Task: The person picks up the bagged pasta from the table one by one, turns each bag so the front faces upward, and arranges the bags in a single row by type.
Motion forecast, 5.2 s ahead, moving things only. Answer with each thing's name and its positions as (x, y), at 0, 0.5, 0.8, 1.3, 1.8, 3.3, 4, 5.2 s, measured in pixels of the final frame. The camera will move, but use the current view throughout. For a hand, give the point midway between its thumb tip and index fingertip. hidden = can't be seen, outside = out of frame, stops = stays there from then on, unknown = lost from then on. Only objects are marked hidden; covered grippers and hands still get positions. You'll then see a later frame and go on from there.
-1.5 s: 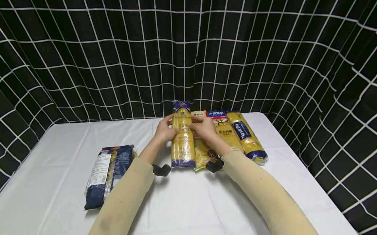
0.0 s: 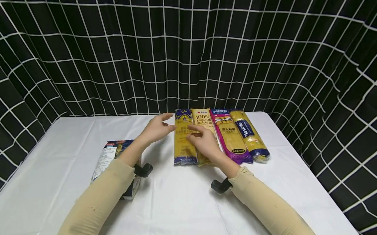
blue Agnesi fusilli bag: (116, 168) (116, 168) (117, 169) (117, 170) (116, 168) (130, 150) (134, 147) (136, 145)
left hand: (184, 120) (146, 121) (134, 132) (134, 140) (135, 141) (146, 123) (145, 121) (148, 119)
right hand: (195, 130) (160, 154) (149, 161) (147, 162) (150, 157) (151, 147) (158, 136) (155, 136)

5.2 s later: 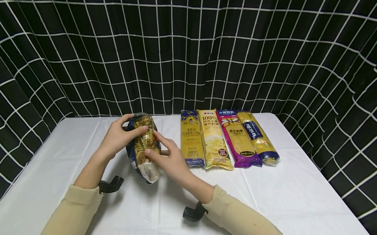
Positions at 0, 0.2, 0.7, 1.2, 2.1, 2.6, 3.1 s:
blue Agnesi fusilli bag: (143, 148) (142, 147) (142, 143) (147, 141) (148, 135) (148, 136) (154, 129)
left hand: (155, 120) (154, 118) (150, 114) (155, 116) (155, 119) (155, 121) (156, 117)
right hand: (163, 138) (165, 134) (171, 128) (175, 128) (175, 127) (178, 125) (181, 120)

